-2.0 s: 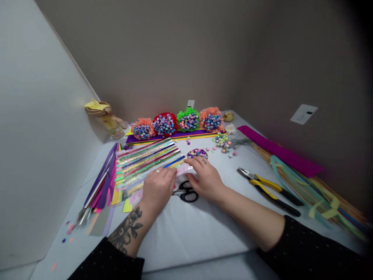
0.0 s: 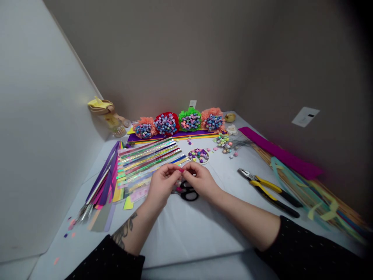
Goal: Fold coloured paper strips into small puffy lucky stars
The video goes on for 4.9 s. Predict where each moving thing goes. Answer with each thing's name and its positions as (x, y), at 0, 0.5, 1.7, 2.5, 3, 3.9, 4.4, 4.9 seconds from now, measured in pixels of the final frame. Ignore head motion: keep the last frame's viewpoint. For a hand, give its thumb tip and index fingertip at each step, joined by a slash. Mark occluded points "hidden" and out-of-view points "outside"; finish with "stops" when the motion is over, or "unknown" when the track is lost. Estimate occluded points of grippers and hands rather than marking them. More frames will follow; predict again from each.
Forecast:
shiny pink paper strip: (181, 170) (194, 164) (190, 164) (198, 163) (201, 169) (197, 180) (175, 169) (168, 165)
left hand: (183, 171)/(180, 170) (189, 183)/(187, 176) (183, 173)/(181, 168) (182, 176)/(182, 180) (183, 179)/(183, 184) (183, 177)/(182, 181) (184, 174)/(181, 181) (181, 174)/(180, 180)
right hand: (181, 171)/(184, 174) (200, 153)/(202, 159) (184, 172)/(185, 172) (184, 173)/(185, 176) (183, 176)/(187, 178) (182, 176)/(187, 177) (183, 176)/(187, 178) (184, 175)/(184, 175)

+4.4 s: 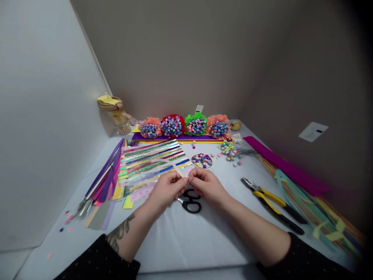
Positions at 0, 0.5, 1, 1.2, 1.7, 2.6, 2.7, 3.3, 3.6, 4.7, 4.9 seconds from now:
shiny pink paper strip: (180, 171) (173, 166) (186, 176) (186, 181) (181, 186) (187, 163) (188, 166) (191, 171) (191, 171) (187, 169) (183, 171)
left hand: (189, 177)/(185, 185) (186, 177)/(184, 184) (184, 178)/(183, 183) (184, 181)/(183, 185) (178, 175)/(180, 178) (185, 176)/(184, 180) (187, 178)/(185, 182) (188, 179)/(186, 183) (187, 179)/(187, 182) (183, 178)/(184, 182) (183, 179)/(186, 181)

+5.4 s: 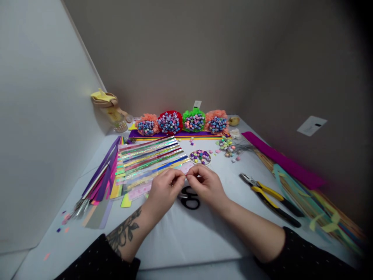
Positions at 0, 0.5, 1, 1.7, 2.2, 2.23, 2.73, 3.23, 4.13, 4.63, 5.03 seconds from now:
shiny pink paper strip: (185, 177) (184, 174) (183, 174) (165, 181) (163, 182) (162, 182) (162, 181) (161, 186) (165, 208) (163, 195) (197, 175)
left hand: (182, 177)/(183, 179) (181, 174)/(182, 177) (182, 180)/(184, 180) (187, 174)/(184, 176) (185, 173)/(182, 179) (186, 174)/(182, 179) (187, 177)/(183, 181) (185, 175)/(184, 182) (184, 178)/(185, 182) (189, 182)/(188, 182) (193, 182)/(188, 182)
right hand: (189, 176)/(189, 180) (188, 176)/(189, 179) (189, 173)/(191, 177) (188, 173)/(190, 178) (189, 180)/(186, 173) (189, 180)/(186, 174) (190, 179)/(185, 177) (192, 176)/(192, 181) (189, 177)/(190, 180) (192, 177)/(193, 179) (191, 176)/(194, 180)

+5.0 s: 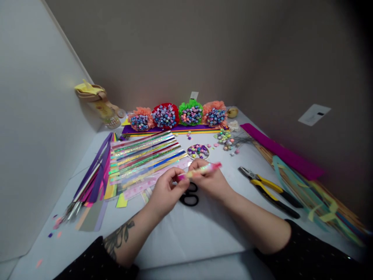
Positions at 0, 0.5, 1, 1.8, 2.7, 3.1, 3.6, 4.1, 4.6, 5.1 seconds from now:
shiny pink paper strip: (195, 172) (171, 201) (173, 201) (171, 198) (186, 178) (186, 176) (186, 175) (183, 172) stops
left hand: (191, 179)/(186, 179) (185, 176)/(185, 181) (185, 177)/(186, 182) (183, 177)/(185, 179) (182, 175)/(182, 179) (183, 176)/(188, 175) (183, 176)/(187, 174) (180, 173)/(182, 171) (182, 172)/(182, 174) (181, 172)/(181, 178)

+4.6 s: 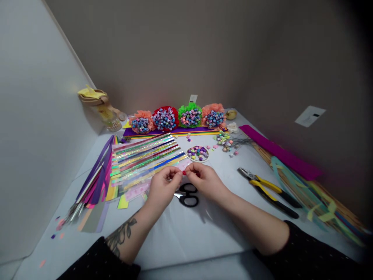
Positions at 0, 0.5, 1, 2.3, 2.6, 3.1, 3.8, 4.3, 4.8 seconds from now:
shiny pink paper strip: (185, 173) (184, 174) (184, 168) (169, 165) (163, 166) (162, 168) (163, 166) (170, 186) (182, 175)
right hand: (188, 175)/(187, 176) (186, 174)/(187, 177) (191, 170)/(192, 168) (185, 174)/(187, 177) (186, 176)/(182, 172) (185, 177)/(181, 174) (188, 173)/(189, 178) (190, 176)/(191, 181) (183, 175)/(186, 179)

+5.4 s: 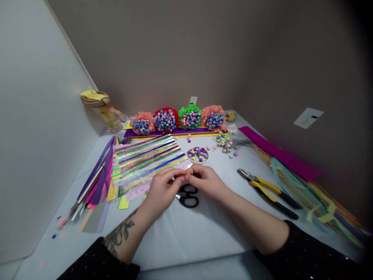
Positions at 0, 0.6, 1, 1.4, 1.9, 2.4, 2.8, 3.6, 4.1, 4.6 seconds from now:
shiny pink paper strip: (185, 177) (184, 176) (186, 167) (178, 163) (166, 166) (165, 166) (173, 170) (195, 195) (183, 176) (183, 176)
left hand: (184, 178)/(188, 175) (183, 176)/(182, 182) (182, 175)/(182, 180) (183, 176)/(182, 182) (183, 173)/(179, 179) (181, 175)/(178, 180) (185, 175)/(184, 179) (184, 177)/(184, 183) (179, 176)/(181, 181) (180, 174)/(181, 181)
right hand: (185, 177)/(188, 181) (188, 175)/(189, 180) (188, 173)/(188, 176) (187, 174)/(187, 178) (186, 177)/(183, 173) (185, 178)/(181, 175) (189, 174)/(190, 179) (191, 177)/(191, 182) (185, 175)/(187, 179) (185, 176)/(188, 181)

